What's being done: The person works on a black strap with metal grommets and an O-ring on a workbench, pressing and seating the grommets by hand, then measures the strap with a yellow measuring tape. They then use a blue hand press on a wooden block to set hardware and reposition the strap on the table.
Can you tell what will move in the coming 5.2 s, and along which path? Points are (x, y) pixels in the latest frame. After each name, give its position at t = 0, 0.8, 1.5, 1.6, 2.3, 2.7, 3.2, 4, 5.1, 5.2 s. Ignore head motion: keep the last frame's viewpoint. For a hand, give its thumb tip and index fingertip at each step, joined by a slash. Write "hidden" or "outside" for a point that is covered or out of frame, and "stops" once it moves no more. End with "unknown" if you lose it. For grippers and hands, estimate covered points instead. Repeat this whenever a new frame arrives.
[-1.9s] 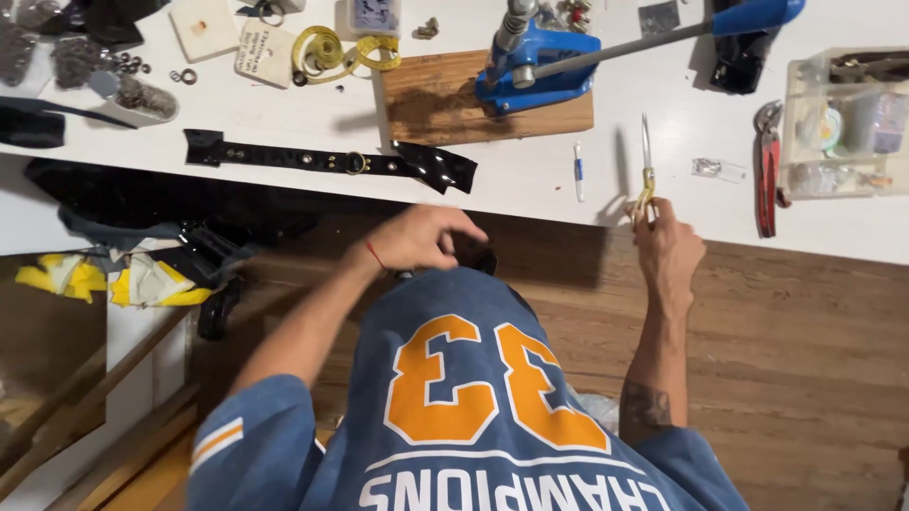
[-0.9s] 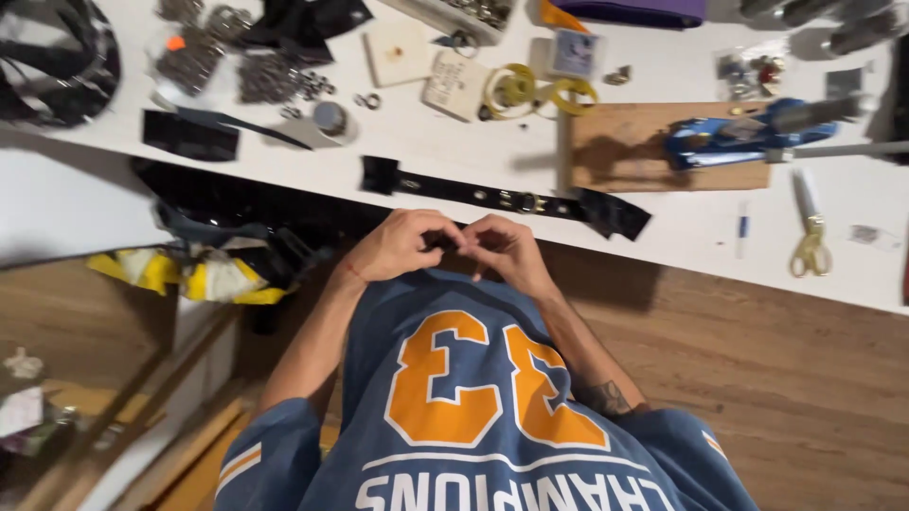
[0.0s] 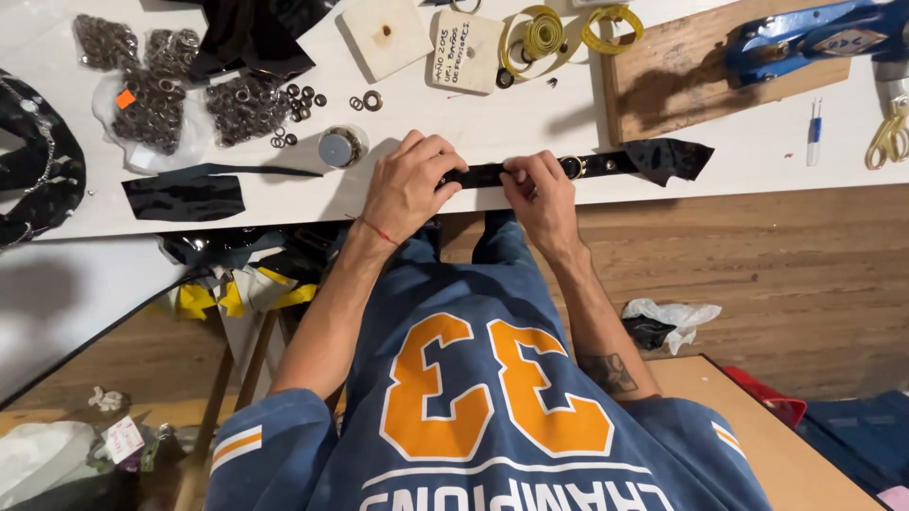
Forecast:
black strap with grommets: (528, 170) (524, 178) (526, 174) (525, 174) (522, 175) (514, 174) (521, 181) (494, 180) (510, 177) (509, 178)
gold metal O-ring: hidden hidden hidden hidden hidden hidden hidden (464, 153) (469, 180) (469, 181)
left hand: (457, 188)/(460, 171) (449, 193)/(452, 177) (452, 211)/(454, 190) (451, 211)/(455, 189) (451, 213)/(455, 190) (449, 211)/(453, 191) (454, 214)/(448, 187) (444, 199)/(440, 181) (441, 205)/(453, 186) (442, 205)/(453, 186)
right hand: (501, 181)/(509, 168) (488, 216)/(484, 189) (480, 219)/(483, 183) (479, 221)/(483, 183) (479, 224)/(484, 186) (499, 197)/(508, 168) (541, 78)/(542, 68) (497, 162)/(500, 155) (493, 191)/(494, 168) (493, 192)/(495, 176)

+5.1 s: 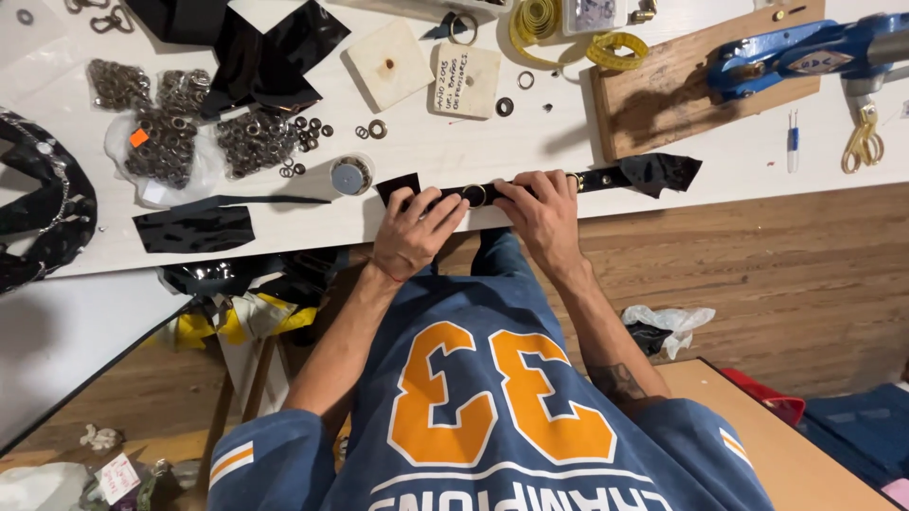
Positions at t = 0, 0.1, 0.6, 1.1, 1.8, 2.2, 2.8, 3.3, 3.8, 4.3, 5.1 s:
right hand: (498, 203)/(498, 181) (498, 204)/(499, 189) (497, 198)/(499, 186) (485, 230)/(480, 201) (484, 226)/(479, 197) (485, 228)/(478, 197) (487, 231)/(479, 196) (486, 232)/(480, 197) (482, 232)/(480, 195) (481, 232)/(483, 194) (475, 241)/(477, 193)

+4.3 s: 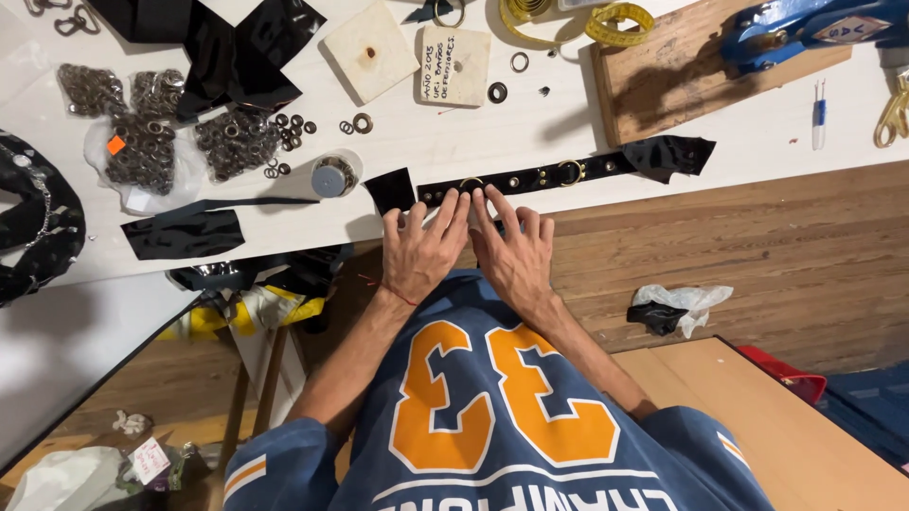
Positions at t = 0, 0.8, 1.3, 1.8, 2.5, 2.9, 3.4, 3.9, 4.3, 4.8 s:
right hand: (479, 231)/(478, 192) (473, 240)/(473, 192) (471, 242)/(477, 191) (472, 241)/(481, 189) (472, 243)/(480, 186) (472, 242)/(480, 186) (483, 236)/(472, 193) (484, 237)/(471, 190) (484, 238)/(472, 190) (485, 249)/(473, 191)

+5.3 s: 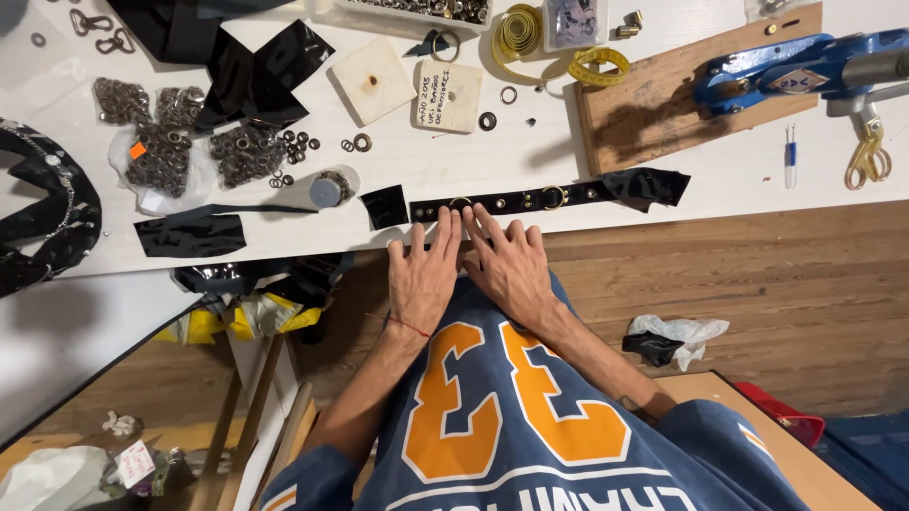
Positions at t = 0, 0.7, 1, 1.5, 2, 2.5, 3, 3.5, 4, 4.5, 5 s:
black strap with grommets: (508, 202) (510, 206) (509, 211) (509, 212) (510, 207) (514, 204) (524, 205) stops
left hand: (451, 253)/(453, 211) (453, 248)/(446, 212) (451, 225)/(446, 208) (459, 225)/(463, 213) (465, 223)/(461, 212) (470, 220)/(477, 204) (484, 218)/(487, 205) (477, 228)/(478, 210) (477, 225)/(472, 218) (477, 216)/(471, 210) (477, 214)/(474, 210)
right hand: (468, 262)/(468, 209) (473, 268)/(470, 212) (470, 273)/(470, 216) (471, 270)/(471, 218) (479, 271)/(489, 237) (535, 246)/(541, 231) (496, 257)/(493, 214) stops

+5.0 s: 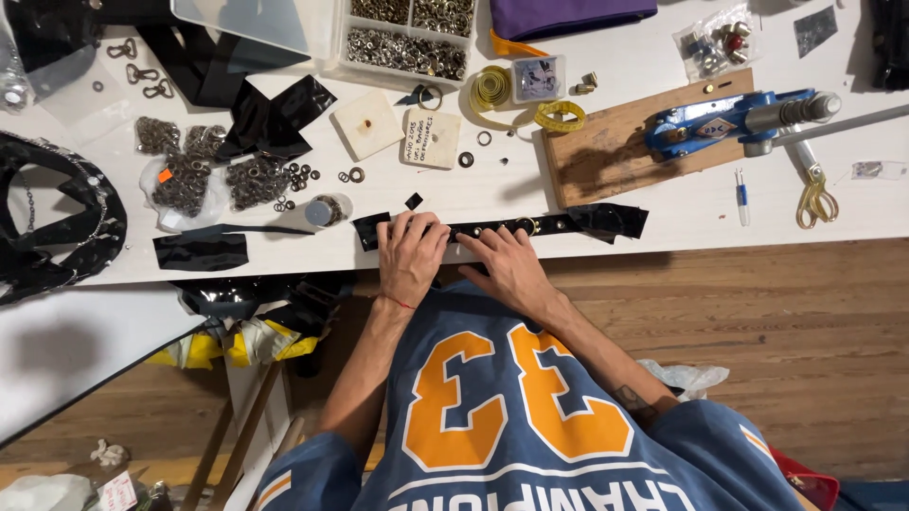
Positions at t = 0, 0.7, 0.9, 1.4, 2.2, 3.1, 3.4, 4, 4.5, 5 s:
blue seam ripper: (741, 197) (741, 197) (741, 197) (752, 201) (495, 255) (485, 249) (485, 247) (483, 244) (493, 258) (510, 245)
left hand: (447, 235)/(443, 230) (442, 239)/(439, 233) (447, 243)/(446, 236) (446, 237)/(444, 228) (448, 238)/(454, 229) (451, 240)/(455, 231) (452, 237)/(456, 225) (449, 237)/(452, 225) (446, 234)/(452, 224) (433, 249)/(425, 221)
right hand: (464, 272)/(460, 234) (508, 236)/(508, 223) (689, 205)/(685, 205) (758, 189)/(770, 191) (489, 258)/(493, 250) (477, 249)/(485, 241) (476, 247)/(485, 240) (477, 248)/(483, 239) (483, 258)/(488, 249) (480, 245)/(507, 243)

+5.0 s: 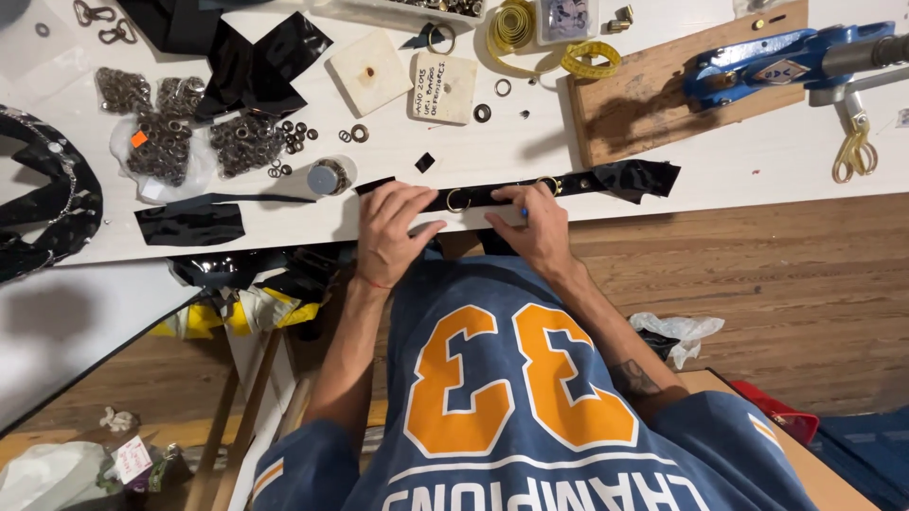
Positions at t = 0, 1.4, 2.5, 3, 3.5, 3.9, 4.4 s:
blue seam ripper: (524, 213) (478, 248) (502, 246) (526, 201) (490, 155) (489, 133) (489, 133)
left hand: (440, 222)/(430, 192) (449, 216)/(440, 190) (451, 214)/(441, 190) (454, 221)/(439, 188) (442, 238)/(423, 230) (448, 258)/(424, 245) (596, 191)/(604, 199)
right hand: (490, 214)/(520, 210) (477, 242)/(484, 238) (506, 255)/(510, 247) (526, 207)/(530, 195) (499, 165)/(496, 143) (539, 176)/(578, 138) (819, 144)/(868, 146)

